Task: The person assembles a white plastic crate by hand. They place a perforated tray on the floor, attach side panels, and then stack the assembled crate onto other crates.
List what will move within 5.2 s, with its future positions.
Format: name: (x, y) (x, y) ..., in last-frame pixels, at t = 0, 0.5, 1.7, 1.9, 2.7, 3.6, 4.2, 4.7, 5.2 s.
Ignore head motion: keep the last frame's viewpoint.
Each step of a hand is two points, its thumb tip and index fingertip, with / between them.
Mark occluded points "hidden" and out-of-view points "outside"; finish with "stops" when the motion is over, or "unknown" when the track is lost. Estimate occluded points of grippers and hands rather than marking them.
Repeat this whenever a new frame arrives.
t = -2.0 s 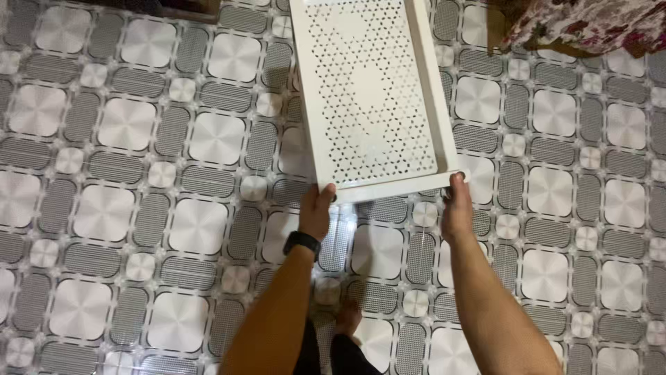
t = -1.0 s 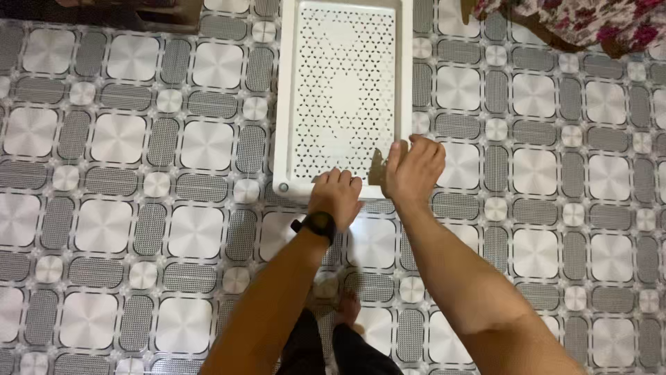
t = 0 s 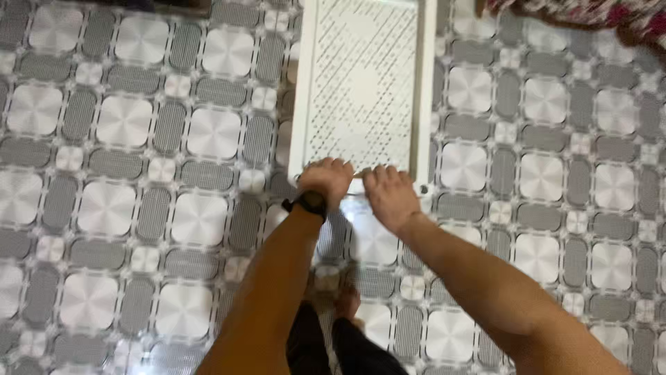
white perforated plastic crate stack: (364, 85) (360, 94) (365, 94) (366, 92) (394, 125) (418, 92) (365, 86) stops
left hand: (340, 185)/(340, 176) (306, 181)/(308, 178) (311, 182)/(315, 180) (326, 185)/(330, 184) (340, 226)/(345, 222) (428, 223)/(428, 192) (379, 186)/(378, 181) (381, 195)/(380, 190) (382, 194)/(379, 189)
right hand: (376, 191)/(374, 177) (357, 190)/(359, 181) (398, 158)/(431, 157) (413, 151)/(443, 145) (359, 182)/(368, 164) (458, 160)/(467, 137) (423, 153)/(426, 157) (428, 179)/(424, 177) (400, 149)/(421, 129)

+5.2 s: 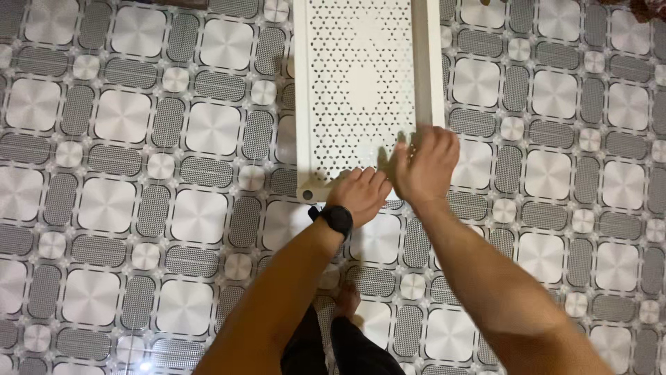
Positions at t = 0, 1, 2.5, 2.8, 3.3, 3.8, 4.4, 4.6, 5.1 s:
white perforated plastic crate stack: (365, 83) (361, 86) (360, 91) (360, 90) (362, 91) (357, 91) stops
left hand: (381, 191)/(379, 186) (311, 160)/(307, 144) (313, 154)/(293, 136) (312, 154)/(295, 137) (372, 165)/(362, 155) (363, 173)/(360, 157) (349, 176)/(345, 163) (348, 182)/(341, 168) (356, 183)/(345, 164)
right hand: (401, 145)/(423, 124) (352, 154)/(363, 142) (451, 156)/(458, 137) (422, 153)/(450, 149) (422, 151)/(450, 147) (382, 155)/(394, 143) (371, 168)/(376, 156) (388, 161)/(400, 151) (418, 153)/(442, 150)

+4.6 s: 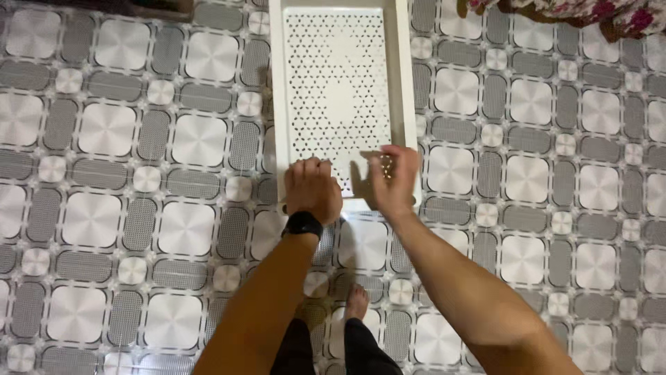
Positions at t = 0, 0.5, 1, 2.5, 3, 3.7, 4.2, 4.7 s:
white perforated plastic crate stack: (340, 101) (339, 102) (346, 106) (340, 101) (346, 109) (346, 107) (350, 99) (335, 78)
left hand: (334, 184)/(327, 171) (341, 185)/(330, 167) (334, 183)/(326, 170) (274, 169)/(249, 166) (277, 172)/(266, 178) (276, 186)/(281, 181) (312, 176)/(290, 156) (393, 176)/(397, 145)
right hand: (371, 163)/(382, 154) (401, 155)/(424, 152) (378, 190)/(391, 187) (330, 190)/(350, 165) (313, 200)/(311, 185) (316, 201)/(310, 182) (421, 204)/(406, 196) (394, 177)/(374, 162)

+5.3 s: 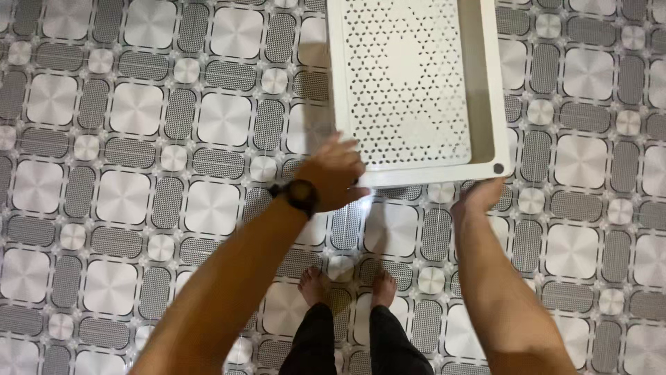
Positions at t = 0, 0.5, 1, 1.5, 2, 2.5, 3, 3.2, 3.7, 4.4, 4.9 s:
white perforated plastic crate stack: (410, 63) (389, 83) (389, 84) (373, 80) (356, 78) (368, 91) (364, 93) (341, 102) (315, 106) (320, 111) (340, 90)
left hand: (370, 196)/(355, 173) (427, 215)/(416, 193) (430, 214)/(420, 196) (348, 205)/(349, 193) (428, 194)/(399, 157) (402, 193)/(398, 176) (365, 196)/(368, 182) (275, 195)/(283, 184) (433, 196)/(426, 159) (425, 210)/(433, 168) (320, 218)/(364, 200)
right hand: (475, 185)/(465, 187) (422, 206)/(406, 193) (425, 211)/(409, 199) (438, 204)/(423, 209) (401, 188)/(374, 184) (367, 206)/(360, 201) (384, 202)/(364, 209) (421, 206)/(400, 210) (401, 199)/(390, 181) (381, 208)/(385, 194) (423, 188)/(400, 191)

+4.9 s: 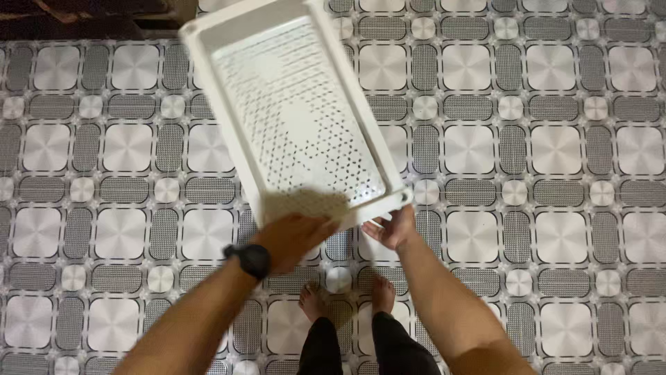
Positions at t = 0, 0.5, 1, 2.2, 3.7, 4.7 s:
white perforated plastic crate stack: (298, 120) (321, 113) (322, 124) (308, 125) (299, 92) (300, 97)
left hand: (294, 243)/(334, 219) (375, 235)/(370, 215) (375, 237)/(369, 224) (388, 247)/(374, 224) (350, 202)/(345, 185) (329, 205)/(324, 203)
right hand: (395, 197)/(375, 204) (374, 210)/(362, 199) (368, 201)/(370, 197) (388, 218)/(365, 218) (391, 174)/(380, 180) (349, 182)/(347, 187)

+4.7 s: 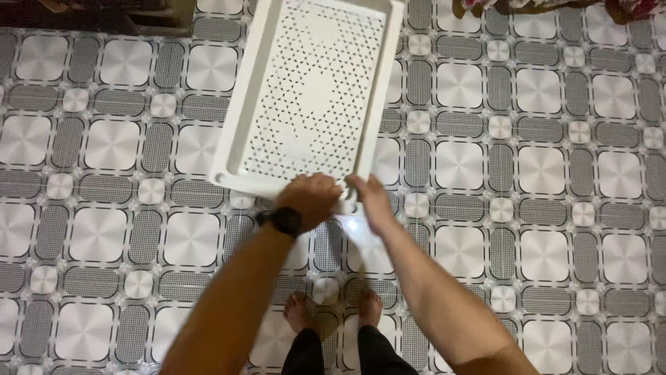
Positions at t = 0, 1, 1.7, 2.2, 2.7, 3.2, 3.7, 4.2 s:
white perforated plastic crate stack: (312, 92) (288, 105) (280, 103) (319, 104) (322, 111) (322, 110) (327, 99) (328, 99)
left hand: (333, 198)/(328, 196) (275, 190)/(269, 149) (380, 178)/(373, 157) (342, 212)/(342, 201) (336, 218)/(334, 207) (337, 217)/(335, 207) (311, 220)/(315, 209) (324, 204)/(321, 199)
right hand: (353, 179)/(350, 184) (395, 168)/(397, 146) (407, 89)/(409, 85) (402, 156)/(408, 158) (393, 145)/(421, 128) (366, 176)/(367, 186) (330, 194)/(333, 202) (339, 192)/(345, 205)

